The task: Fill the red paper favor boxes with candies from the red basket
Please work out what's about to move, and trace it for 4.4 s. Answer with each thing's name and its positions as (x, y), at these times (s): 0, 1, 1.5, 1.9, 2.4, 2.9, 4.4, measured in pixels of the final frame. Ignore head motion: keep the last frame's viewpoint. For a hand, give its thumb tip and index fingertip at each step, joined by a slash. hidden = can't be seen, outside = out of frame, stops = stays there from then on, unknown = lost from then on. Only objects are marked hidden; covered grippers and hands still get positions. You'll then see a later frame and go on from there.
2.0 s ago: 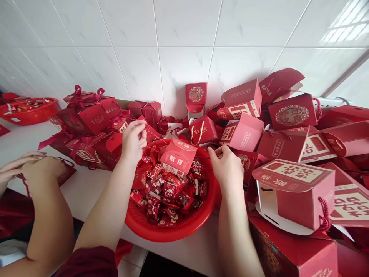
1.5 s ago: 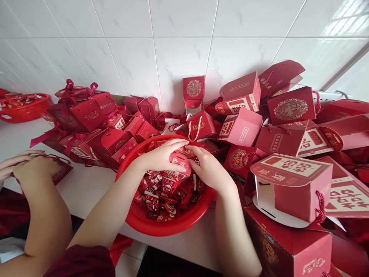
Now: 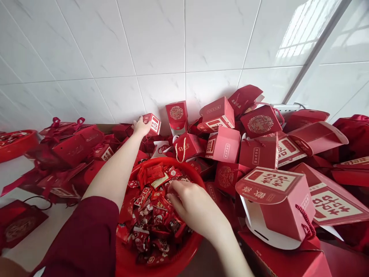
small red favor box with white interior: (163, 148) (163, 148) (160, 150) (158, 148) (159, 145) (152, 126) (172, 184)
right hand: (171, 195)/(172, 199) (166, 204)/(169, 205) (179, 205)/(183, 206) (178, 211)/(184, 211) (181, 207)/(184, 208) (179, 207)/(184, 208) (176, 210)/(172, 204)

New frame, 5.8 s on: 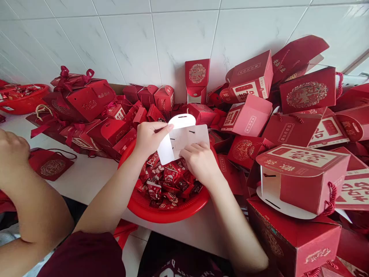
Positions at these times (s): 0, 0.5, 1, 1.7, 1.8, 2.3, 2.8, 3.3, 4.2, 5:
small red favor box with white interior: (184, 140) (172, 119) (181, 129) (182, 132) (183, 133) (183, 135) (188, 144) (188, 144) (185, 143) (189, 135)
red and gold foil candy: hidden hidden hidden hidden hidden (176, 162) (188, 138) (185, 140) (200, 142) (187, 145)
left hand: (172, 127)/(170, 133) (151, 111)/(147, 127) (162, 118)/(158, 131) (165, 121)/(163, 131) (167, 122)/(164, 132) (171, 125)/(167, 134) (171, 131)/(177, 137) (179, 137)/(179, 141) (171, 129)/(175, 138) (173, 133)/(178, 127)
right hand: (185, 155)/(184, 159) (186, 157)/(184, 159) (167, 195)/(166, 201) (178, 189)/(180, 187) (180, 189)/(179, 189) (181, 157)/(181, 161) (197, 140)/(200, 147) (192, 141)/(199, 149) (206, 138)/(209, 141) (198, 161)/(190, 164)

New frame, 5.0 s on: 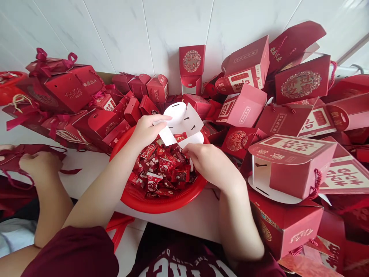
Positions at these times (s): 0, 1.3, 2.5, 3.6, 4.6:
right hand: (191, 153)/(183, 156) (179, 166)/(167, 161) (183, 171)/(181, 173) (175, 150)/(168, 144) (170, 160)/(170, 154)

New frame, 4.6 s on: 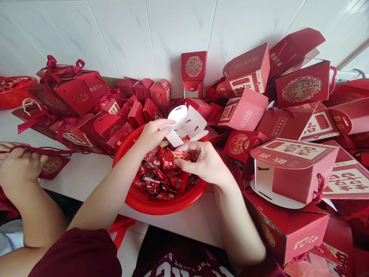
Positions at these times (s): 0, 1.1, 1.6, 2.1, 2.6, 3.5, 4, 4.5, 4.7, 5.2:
small red favor box with white interior: (187, 127) (189, 128) (189, 128) (188, 134) (187, 128) (188, 128) (188, 128) (189, 135) (190, 138) (189, 138)
red and orange wrapped candy: (175, 158) (183, 137) (181, 136) hidden hidden hidden hidden (189, 144) stops
left hand: (172, 128)/(176, 123) (178, 135)/(179, 141) (177, 131)/(174, 143) (172, 137)/(181, 126) (172, 128)/(175, 119) (173, 129)/(177, 121) (174, 129)/(177, 121) (172, 137)/(182, 130) (172, 141)/(185, 129) (174, 140)/(185, 131)
right hand: (174, 162)/(173, 157) (184, 141)/(183, 147) (187, 139)/(187, 148) (199, 133)/(200, 118) (174, 186)/(178, 193) (188, 174)/(167, 172) (186, 172)/(178, 179) (164, 194)/(160, 195) (164, 192)/(164, 194) (148, 184)/(142, 189)

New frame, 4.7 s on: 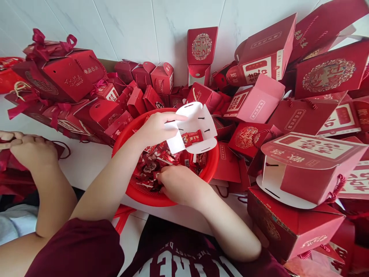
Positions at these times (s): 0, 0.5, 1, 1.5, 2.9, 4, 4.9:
small red favor box with white interior: (193, 129) (192, 129) (193, 128) (193, 124) (187, 122) (187, 123) (183, 114)
red and white candy packet: hidden hidden hidden (167, 151) (193, 123) (192, 143) (189, 131)
left hand: (174, 131)/(188, 119) (177, 130)/(188, 121) (177, 130)/(187, 117) (180, 128)/(184, 116) (182, 126)/(185, 116) (179, 125)/(183, 114) (149, 100)/(167, 104)
right hand: (165, 184)/(164, 186) (147, 176)/(142, 181) (155, 182)/(152, 184) (170, 150)/(166, 145) (207, 120)/(198, 116) (202, 130)/(193, 129) (188, 161)/(188, 148)

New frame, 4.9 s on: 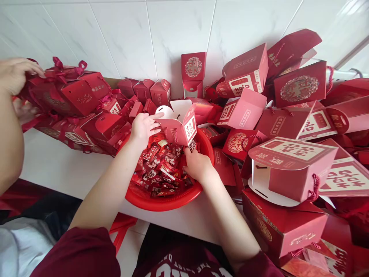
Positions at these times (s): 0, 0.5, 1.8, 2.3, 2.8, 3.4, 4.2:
small red favor box with white interior: (180, 124) (186, 128) (182, 137) (181, 141) (179, 143) (181, 143) (179, 137)
left hand: (149, 113)/(165, 116) (177, 130)/(178, 130) (177, 134)/(184, 115) (172, 134)/(183, 124) (175, 134)/(184, 127) (178, 137)/(186, 127) (183, 134)/(180, 113)
right hand: (186, 167)/(186, 155) (203, 148)/(200, 144) (190, 142)/(189, 130) (196, 146)/(187, 133) (190, 141)/(190, 132) (189, 142)/(191, 140) (197, 136)/(199, 128)

